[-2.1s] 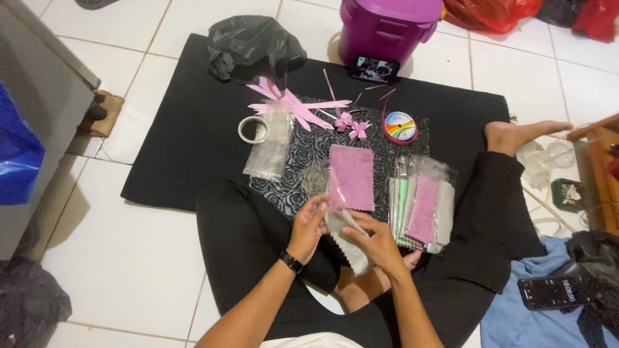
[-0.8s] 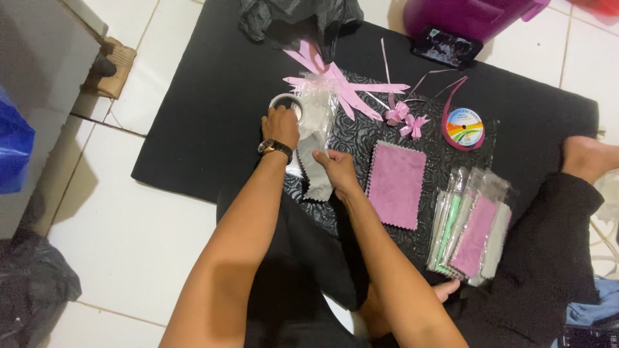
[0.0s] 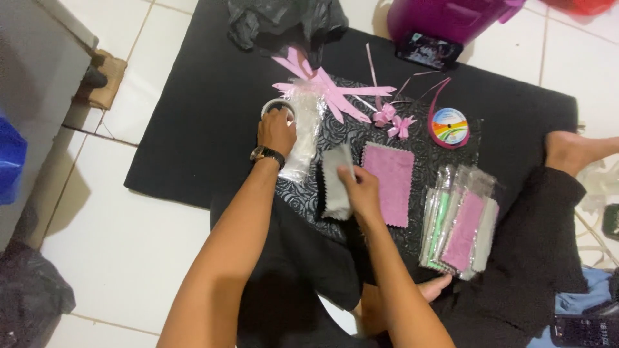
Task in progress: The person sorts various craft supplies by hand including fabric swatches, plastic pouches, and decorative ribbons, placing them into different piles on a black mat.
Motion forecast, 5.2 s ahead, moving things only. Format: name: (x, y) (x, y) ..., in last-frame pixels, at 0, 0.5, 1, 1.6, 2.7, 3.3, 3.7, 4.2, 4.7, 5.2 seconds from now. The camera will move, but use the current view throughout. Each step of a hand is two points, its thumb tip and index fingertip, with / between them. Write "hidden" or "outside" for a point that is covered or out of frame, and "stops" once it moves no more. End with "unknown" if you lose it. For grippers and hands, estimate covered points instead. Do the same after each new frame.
grey and pink zigzag-edged cloth: (336, 182) (409, 199) (379, 195) (393, 191) (389, 186) (393, 189) stops
grey and pink zigzag-edged cloth: (463, 230) (463, 230) (463, 230) (463, 230) (463, 230) (462, 229) (463, 228) (388, 278) (382, 290) (375, 302)
clear plastic pouch: (465, 223) (465, 223) (465, 223) (465, 223) (465, 223) (465, 222) (467, 222) (392, 263) (386, 277) (381, 291)
left hand: (291, 124)/(290, 123) (400, 200)/(400, 195) (393, 192)/(389, 189) (381, 180)/(376, 169) (362, 178)/(357, 171) (366, 188)/(367, 182) (381, 246)/(381, 246) (388, 249)/(388, 243) (394, 268)/(391, 259) (402, 282)/(401, 282)
right hand: (338, 172)/(338, 170) (417, 187)/(413, 181) (390, 202)/(390, 193) (418, 190)/(415, 182) (367, 181)/(381, 159) (466, 224)/(490, 218) (466, 224)/(478, 226) (402, 267)/(407, 265) (432, 258)/(425, 242) (438, 258)/(434, 248)

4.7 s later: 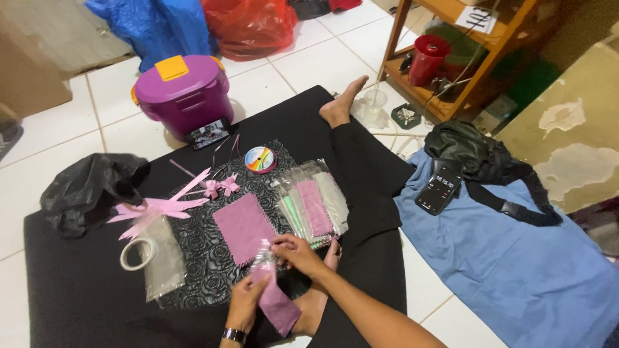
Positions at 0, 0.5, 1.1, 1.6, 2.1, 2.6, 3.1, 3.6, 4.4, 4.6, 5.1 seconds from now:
grey and pink zigzag-edged cloth: (275, 300) (274, 312) (276, 312) (278, 313) (276, 309) (277, 306) (277, 308) (280, 293) (281, 295) (279, 293) (283, 265)
clear plastic pouch: (271, 288) (275, 301) (278, 303) (279, 306) (277, 305) (278, 303) (278, 305) (281, 293) stops
left hand: (269, 277)/(270, 273) (277, 281)/(283, 281) (284, 277)/(285, 280) (288, 283)/(287, 286) (285, 283)/(286, 281) (282, 282)/(281, 275) (283, 284)/(284, 279) (286, 290)/(279, 268) (283, 289)/(286, 269) (288, 292)/(286, 269) (290, 292)/(288, 270)
right hand: (273, 249)/(271, 242) (285, 244)/(280, 240) (290, 244)/(286, 247) (294, 268)/(285, 267) (291, 273)/(286, 271) (285, 272)/(282, 270) (287, 272)/(282, 270) (288, 258)/(286, 258) (287, 262)/(284, 261) (287, 261)/(285, 260) (286, 233)/(285, 235)

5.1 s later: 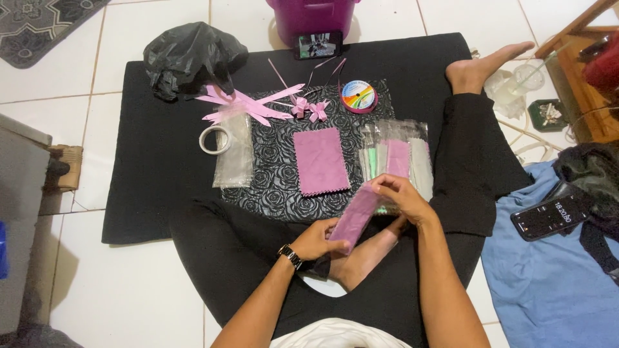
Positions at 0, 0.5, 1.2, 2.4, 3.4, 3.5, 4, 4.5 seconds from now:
grey and pink zigzag-edged cloth: (355, 217) (347, 202) (393, 160) (259, 168) (257, 162) (269, 158) (307, 184) (312, 187)
clear plastic pouch: (340, 240) (336, 233) (323, 223) (233, 148) stops
left hand: (351, 246)/(355, 224) (343, 221)/(344, 216) (326, 210)/(332, 204) (231, 150)/(227, 146) (224, 145)/(222, 142) (226, 139)/(225, 139) (309, 175)/(308, 172) (310, 178)/(309, 177)
right hand: (371, 188)/(368, 190) (366, 175)/(365, 178) (401, 138)/(393, 147) (257, 159)/(260, 160) (258, 152)/(261, 155) (275, 149)/(275, 154) (311, 160)/(326, 146) (318, 183)/(314, 179)

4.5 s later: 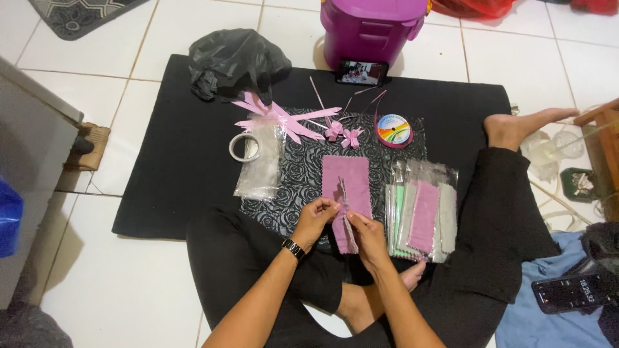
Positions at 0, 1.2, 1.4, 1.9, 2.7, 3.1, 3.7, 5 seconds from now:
grey and pink zigzag-edged cloth: (343, 218) (346, 189) stops
grey and pink zigzag-edged cloth: (423, 216) (423, 216) (423, 216) (423, 216) (426, 216) (379, 249) (356, 282) (367, 273)
clear plastic pouch: (424, 209) (424, 209) (424, 209) (424, 209) (427, 210) (382, 239) (362, 269) (370, 268)
left hand: (339, 206)/(338, 204) (338, 186)/(328, 179) (334, 191)/(325, 182) (321, 187)/(315, 179) (357, 275)/(357, 278) (351, 256)/(353, 238) (366, 267)/(362, 258) (365, 269)/(366, 258)
right hand: (347, 213)/(343, 207) (359, 189)/(362, 188) (363, 193)/(365, 193) (335, 187)/(339, 172) (430, 218)/(429, 216) (388, 248)/(385, 243) (395, 229)/(386, 223) (389, 260)/(383, 255)

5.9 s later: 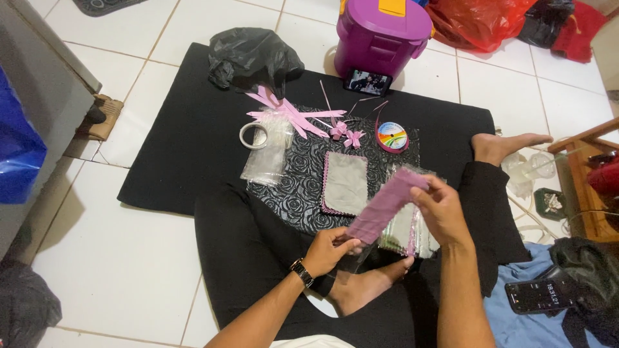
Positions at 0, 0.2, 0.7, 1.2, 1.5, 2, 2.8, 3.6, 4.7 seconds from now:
grey and pink zigzag-edged cloth: (385, 207) (406, 186) (355, 235) (322, 214) (289, 170) (286, 176) (331, 176) (359, 190) (351, 175)
clear plastic pouch: (363, 242) (354, 245) (330, 218) (296, 161) (270, 149) stops
grey and pink zigzag-edged cloth: (401, 227) (401, 227) (401, 227) (401, 227) (401, 227) (401, 227) (401, 227) (401, 227) (410, 206)
clear plastic pouch: (402, 223) (402, 223) (402, 223) (402, 223) (402, 223) (402, 223) (402, 223) (402, 223) (411, 201)
left hand: (360, 242)/(362, 238) (356, 240)/(362, 237) (328, 196)/(332, 192) (282, 110)/(287, 104) (233, 93)/(239, 99) (263, 145)/(261, 143) (294, 138)/(297, 138) (357, 177)/(359, 179) (338, 175)/(335, 163)
right hand: (408, 190)/(409, 178) (423, 171)/(421, 165) (334, 223)/(341, 230) (307, 203)/(315, 210) (283, 157)/(286, 159) (283, 162)/(285, 163) (332, 156)/(336, 156) (371, 181)/(368, 178) (395, 188)/(413, 183)

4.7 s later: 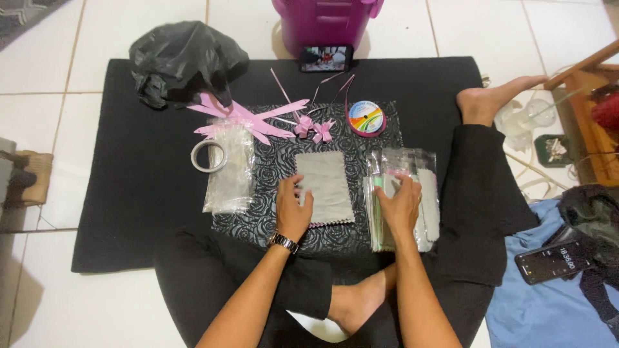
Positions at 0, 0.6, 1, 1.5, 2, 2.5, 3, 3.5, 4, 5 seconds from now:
grey and pink zigzag-edged cloth: (398, 205) (396, 214) (326, 278) (331, 293) (338, 303) (340, 306) (343, 308) (354, 294) (370, 263) (328, 261)
clear plastic pouch: (398, 198) (396, 206) (326, 272) (336, 285) (344, 294) (345, 300) (345, 305) (349, 299) (346, 291) (278, 213)
left hand: (308, 193)/(302, 179) (326, 265)/(327, 261) (329, 260)/(332, 259) (352, 289)/(345, 278) (363, 301)/(354, 290) (367, 309)/(360, 297) (366, 312)/(366, 299) (364, 306)/(362, 298) (361, 300)/(359, 293) (274, 207)/(280, 195)
right hand: (377, 190)/(396, 179) (403, 209)/(404, 206) (343, 276)/(339, 270) (386, 246)/(385, 238) (388, 273)/(390, 266) (373, 288)/(367, 284) (373, 300)/(365, 290) (386, 290)/(383, 286) (393, 257)/(393, 247) (299, 260)/(298, 252)

